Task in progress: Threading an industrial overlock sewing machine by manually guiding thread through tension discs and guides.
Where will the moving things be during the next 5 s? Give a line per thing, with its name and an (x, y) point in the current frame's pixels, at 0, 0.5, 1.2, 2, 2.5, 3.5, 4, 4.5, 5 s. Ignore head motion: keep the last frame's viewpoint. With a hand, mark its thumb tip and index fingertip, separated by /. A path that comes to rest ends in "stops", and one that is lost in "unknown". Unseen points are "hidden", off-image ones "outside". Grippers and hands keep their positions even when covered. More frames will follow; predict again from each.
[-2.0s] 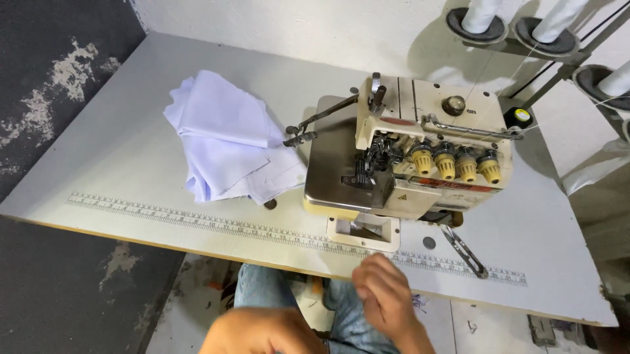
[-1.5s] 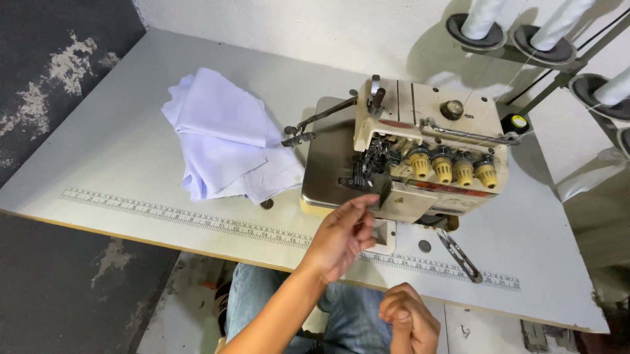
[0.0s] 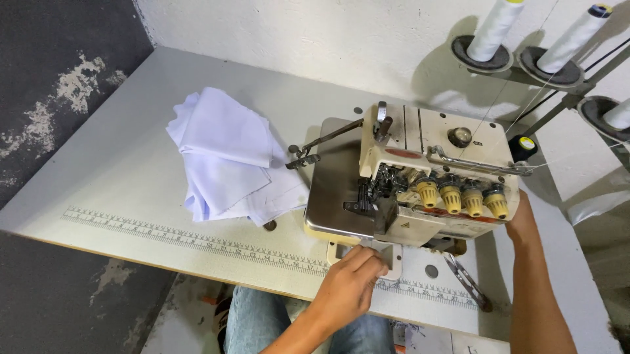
thin sewing thread: (384, 254) (394, 275) (375, 216) (376, 215) (380, 216) (378, 213) (380, 213) (379, 203) (369, 197)
left hand: (368, 272)/(381, 274) (393, 310)/(399, 311) (378, 190)/(376, 187) (373, 188)/(376, 184) (371, 184)/(377, 194) (375, 186)/(378, 192) (366, 193)/(371, 201) (371, 193)/(376, 194) (348, 194)/(362, 200)
right hand: (501, 184)/(500, 179) (385, 276)/(382, 253) (383, 266)/(369, 262) (387, 260)/(374, 253) (386, 264)/(374, 259) (394, 250)/(376, 248) (407, 245)/(389, 239) (388, 272)/(376, 254) (390, 257)/(376, 240)

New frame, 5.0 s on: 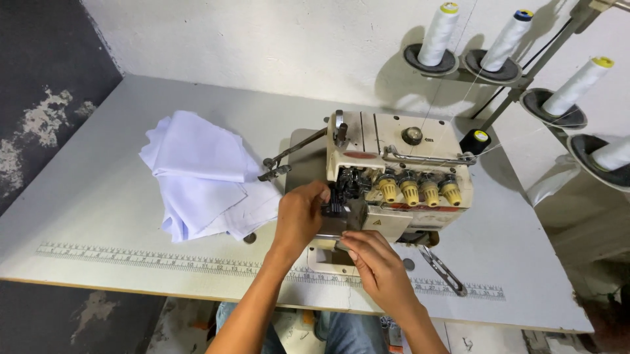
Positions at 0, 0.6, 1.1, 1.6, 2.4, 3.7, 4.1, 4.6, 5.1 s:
thin sewing thread: (331, 200) (330, 196) (326, 198) (325, 193) (323, 193) (329, 198) (331, 196) (329, 178) (324, 190)
left hand: (313, 199)/(326, 203) (317, 191)/(324, 198) (320, 190)/(324, 197) (319, 189)/(323, 197) (318, 190)/(322, 197) (301, 213)/(317, 210) (308, 207)/(324, 203) (312, 173)/(316, 179) (312, 177)/(320, 190)
right hand: (354, 253)/(340, 239) (360, 278)/(346, 261) (395, 260)/(380, 248) (400, 246)/(383, 238) (382, 240)/(367, 232) (360, 248)/(346, 240) (376, 284)/(356, 267) (358, 244)/(347, 234) (404, 233)/(394, 220)

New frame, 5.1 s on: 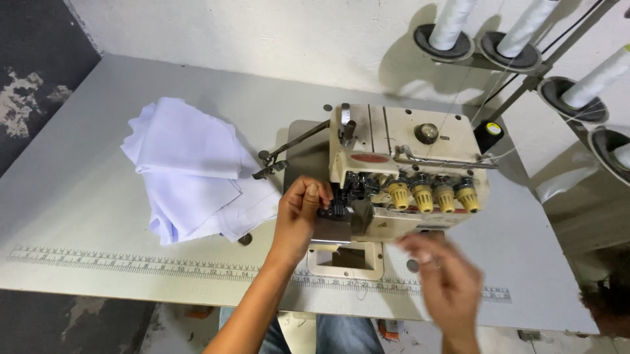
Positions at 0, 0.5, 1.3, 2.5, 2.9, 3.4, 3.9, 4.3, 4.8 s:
thin sewing thread: (330, 200) (337, 200) (334, 202) (373, 201) (377, 198) (375, 197) (379, 201) (375, 204) (367, 206)
right hand: (422, 252)/(411, 238) (439, 180)/(419, 169) (426, 226)/(421, 210) (382, 196)/(383, 200) (383, 194)/(384, 202) (382, 197)/(390, 199) (386, 203)/(391, 200) (382, 225)/(387, 220) (389, 239)/(391, 228)

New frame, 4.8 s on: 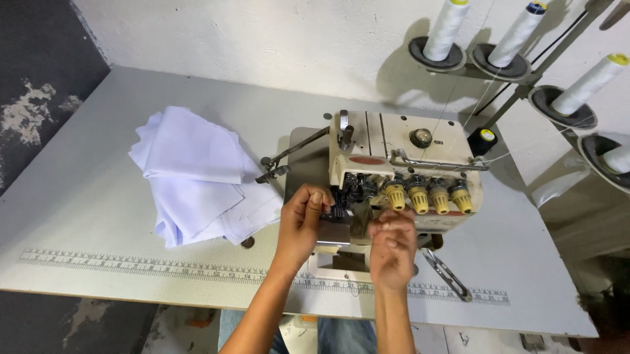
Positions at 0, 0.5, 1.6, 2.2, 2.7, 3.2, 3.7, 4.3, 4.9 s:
thin sewing thread: (366, 205) (336, 210) (340, 292) (379, 300) (373, 291) (339, 267) (330, 215) (343, 221) (333, 232)
left hand: (317, 189)/(329, 206) (320, 195)/(329, 207) (295, 239)/(295, 220) (348, 321)/(369, 329) (373, 289)/(377, 270) (328, 252)/(334, 244) (273, 229)/(266, 238) outside (325, 233)/(331, 220)
right hand: (387, 237)/(389, 227) (389, 233)/(378, 232) (355, 295)/(341, 289) (410, 250)/(399, 232) (385, 312)/(372, 318) (448, 297)/(444, 281) (418, 300)/(407, 292) (348, 230)/(332, 222) (310, 277)/(303, 282)

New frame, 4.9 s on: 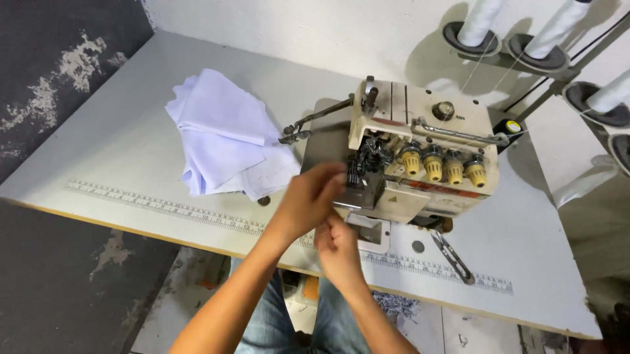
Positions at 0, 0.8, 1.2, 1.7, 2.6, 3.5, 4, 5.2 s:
thin sewing thread: (345, 182) (340, 144) (345, 147) (341, 145) (341, 149) (339, 144) (352, 157) (358, 157)
left hand: (337, 179)/(344, 171) (324, 142)/(327, 148) (328, 142)/(323, 150) (322, 141)/(320, 150) (329, 142)/(326, 151) (309, 122)/(314, 132) (345, 156)/(345, 159) (364, 160)/(349, 164)
right hand: (318, 222)/(311, 226) (343, 252)/(336, 243) (357, 161)/(363, 144) (360, 149)/(363, 150) (328, 176)/(344, 158) (355, 162)/(357, 163) (356, 168)/(360, 167) (342, 183)/(340, 172)

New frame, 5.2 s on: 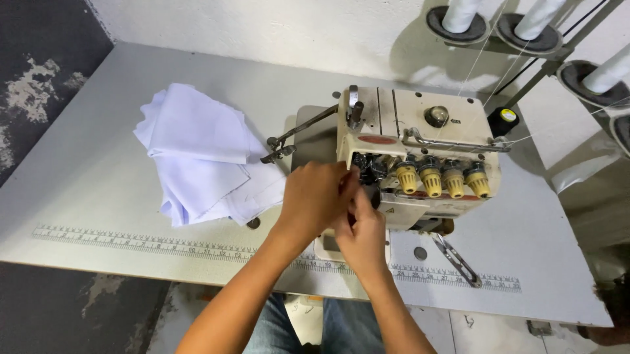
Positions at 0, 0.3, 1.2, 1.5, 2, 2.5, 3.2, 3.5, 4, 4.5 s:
thin sewing thread: (354, 177) (356, 177) (341, 178) (335, 179) (357, 180) (328, 180) (327, 184) (376, 239) (371, 222) (353, 207)
left hand: (362, 181)/(346, 184) (355, 180)/(343, 192) (334, 179)/(338, 178) (334, 180)/(337, 180) (349, 182)/(355, 188) (300, 185)/(300, 200) (278, 184)/(282, 198) (208, 269)/(211, 273) (323, 219)/(325, 202) outside
right hand: (340, 207)/(337, 195) (353, 223)/(348, 210) (344, 184)/(336, 182) (331, 193)/(321, 193) (330, 217)/(329, 218) (290, 217)/(284, 212) (357, 280)/(359, 257) (382, 257)/(376, 241) (374, 232)/(364, 230) (359, 253)/(350, 238)

